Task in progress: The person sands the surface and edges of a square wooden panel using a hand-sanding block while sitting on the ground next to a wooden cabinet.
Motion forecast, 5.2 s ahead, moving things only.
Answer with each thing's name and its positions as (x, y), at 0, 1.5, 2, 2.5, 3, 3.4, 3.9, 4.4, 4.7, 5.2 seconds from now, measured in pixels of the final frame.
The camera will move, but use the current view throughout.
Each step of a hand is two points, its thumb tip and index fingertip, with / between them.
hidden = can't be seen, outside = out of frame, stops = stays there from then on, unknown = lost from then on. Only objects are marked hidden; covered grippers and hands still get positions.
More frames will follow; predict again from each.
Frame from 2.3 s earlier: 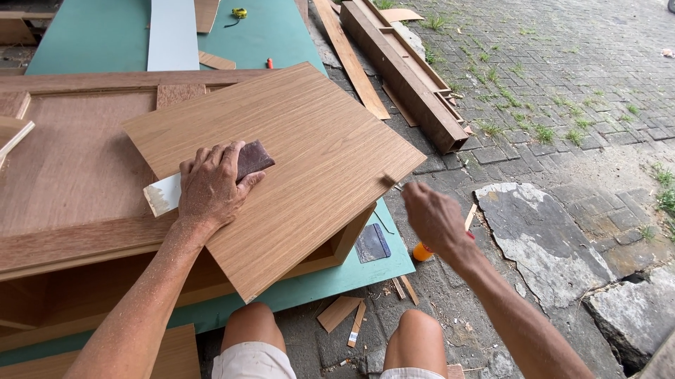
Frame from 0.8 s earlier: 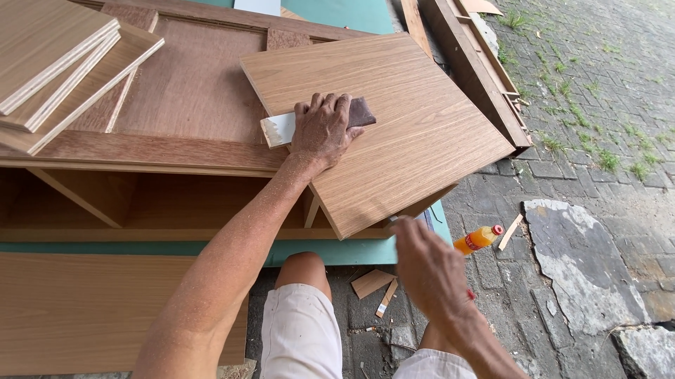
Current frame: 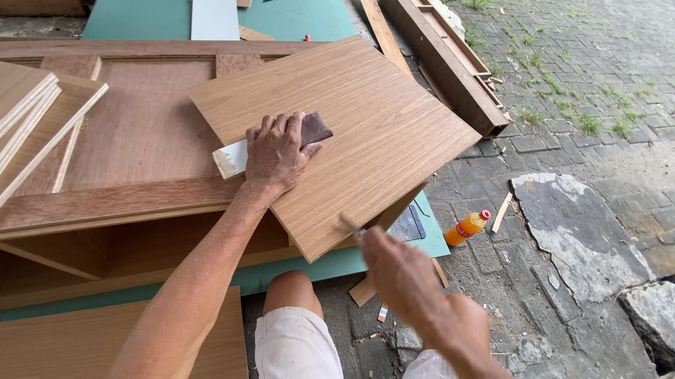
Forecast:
square wood-veneer panel: (334, 137) (334, 137) (334, 137) (334, 137) (334, 137) (334, 137) (334, 137) (352, 131) (351, 127) (346, 133)
sanding block wrapped in dark sandpaper: (274, 144) (266, 150) (269, 145) (265, 138) (354, 322) (347, 344) (400, 262) (370, 209) (352, 215) (385, 199)
red utility knife: (388, 261) (492, 170) (400, 248) (391, 252) stops
left hand: (319, 146)/(302, 114) (311, 148)/(295, 116) (315, 148)/(294, 107) (310, 145)/(298, 103) (369, 334)/(347, 288) (348, 354)/(335, 297) (328, 186)/(318, 143) (348, 149)/(345, 125) (348, 147)/(347, 129) (346, 149)/(346, 131)
right hand: (370, 243)/(373, 252) (470, 161)/(470, 169) (392, 229)/(390, 231) (425, 224)/(423, 213) outside/(357, 320) outside/(346, 330) (387, 291)/(401, 262) (357, 240)/(366, 216) (344, 250)/(348, 227) (374, 234)/(373, 213)

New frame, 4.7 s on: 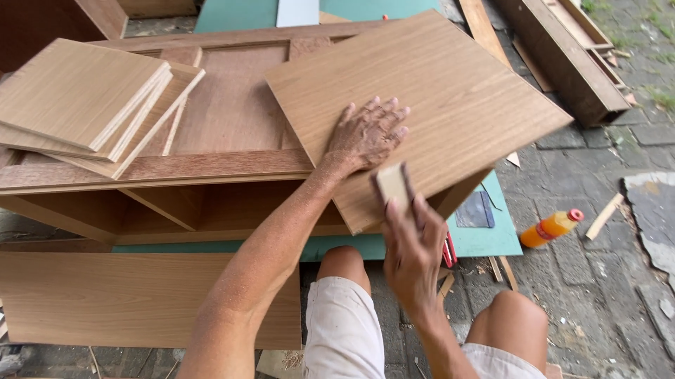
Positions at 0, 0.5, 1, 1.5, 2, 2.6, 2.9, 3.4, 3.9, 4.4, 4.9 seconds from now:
square wood-veneer panel: (409, 112) (402, 117) (399, 119) (398, 113) (397, 131) (397, 131) (397, 137) (395, 134) (399, 138) (392, 136) (391, 132)
sanding block wrapped in dark sandpaper: (397, 198) (435, 186) (417, 227) (486, 157) (496, 194) (456, 207) (492, 166) (498, 194) (531, 159) (559, 138) (496, 191)
left hand: (404, 132)/(406, 113) (400, 134)/(404, 116) (398, 136)/(402, 116) (400, 132)/(401, 116) (387, 201)/(409, 162) (370, 207)/(394, 171) (367, 209)/(393, 173) (368, 211)/(395, 176) (362, 205)/(399, 178) (360, 205)/(398, 178) (372, 212)/(397, 179)
right hand: (386, 232)/(391, 210) (421, 221)/(421, 199) (425, 242)/(425, 219) (470, 186)/(474, 166) (479, 213)/(498, 189) (450, 234)/(448, 214) (480, 193)/(480, 173) (495, 212)/(494, 193) (520, 179)/(530, 160) (548, 166)/(554, 146) (495, 212)/(491, 192)

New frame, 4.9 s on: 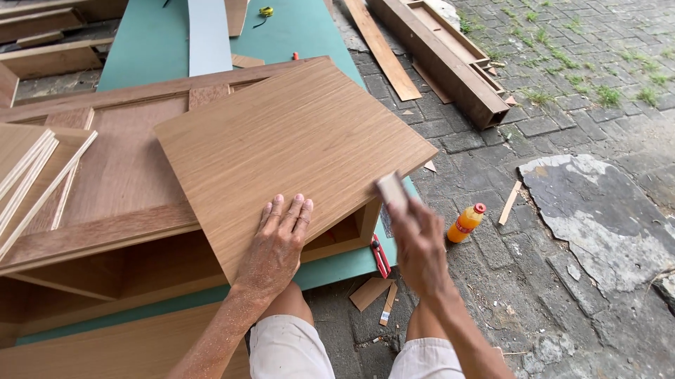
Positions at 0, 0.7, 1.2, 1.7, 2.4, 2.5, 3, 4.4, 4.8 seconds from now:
square wood-veneer panel: (292, 162) (292, 161) (294, 156) (291, 159) (277, 165) (281, 164) (287, 164) (278, 165) (280, 159)
sanding block wrapped in dark sandpaper: (395, 200) (371, 194) (349, 229) (357, 191) (343, 232) (343, 205) (349, 192) (274, 259) (263, 255)
left hand: (291, 241)/(308, 205) (291, 241)/(308, 203) (275, 257)/(288, 216) (287, 271)/(284, 229) (232, 249)/(192, 224) (241, 250)/(199, 220) (242, 244)/(204, 215) (222, 235)/(194, 206) (225, 233)/(200, 207)
right hand: (398, 219)/(392, 202) (374, 220)/(366, 205) (359, 241)/(349, 227) (360, 214)/(356, 200) (348, 253)/(343, 236) (344, 229)/(342, 213) (347, 220)/(345, 204) (281, 289)/(271, 265) (271, 286)/(263, 265)

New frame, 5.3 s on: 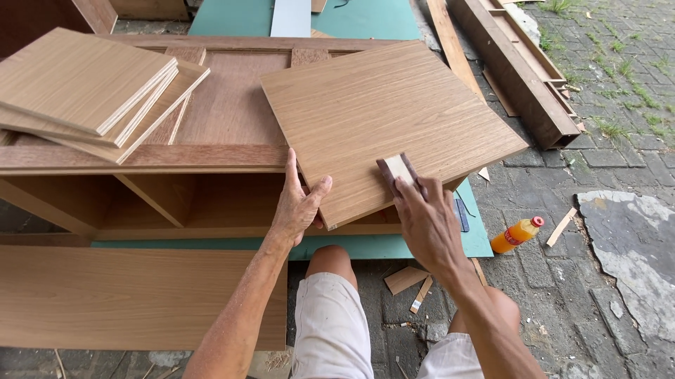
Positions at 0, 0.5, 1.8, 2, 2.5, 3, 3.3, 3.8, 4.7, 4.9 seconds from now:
sanding block wrapped in dark sandpaper: (402, 181) (427, 208) (464, 190) (485, 154) (486, 169) (466, 187) (471, 181) (488, 186) (507, 154) (482, 157)
right hand: (401, 205)/(398, 193) (426, 232)/(425, 209) (465, 204)/(460, 191) (478, 173)/(479, 159) (484, 188)/(479, 178) (466, 201)/(459, 189) (467, 202)/(461, 190) (488, 201)/(490, 184) (498, 173)/(499, 155) (491, 181)/(485, 162)

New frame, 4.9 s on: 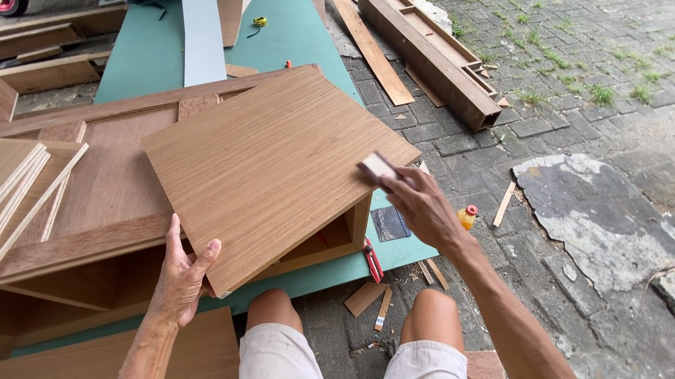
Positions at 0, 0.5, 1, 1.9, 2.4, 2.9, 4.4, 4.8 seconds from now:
sanding block wrapped in dark sandpaper: (383, 174) (416, 158) (325, 230) (308, 213) (271, 263) (251, 283) (398, 179) (384, 188)
left hand: (217, 242)/(172, 217) (218, 244)/(176, 219) (220, 237)/(177, 211) (213, 240)/(178, 216) (211, 241)/(180, 214) (211, 243)/(187, 218) (223, 231)/(175, 210) (218, 234)/(169, 213)
right hand: (397, 195)/(386, 177) (412, 182)/(406, 171) (339, 255)/(326, 235) (310, 247)/(305, 223) (274, 301)/(267, 270) (280, 300)/(263, 281) (381, 203)/(381, 187) (375, 209)/(373, 195)

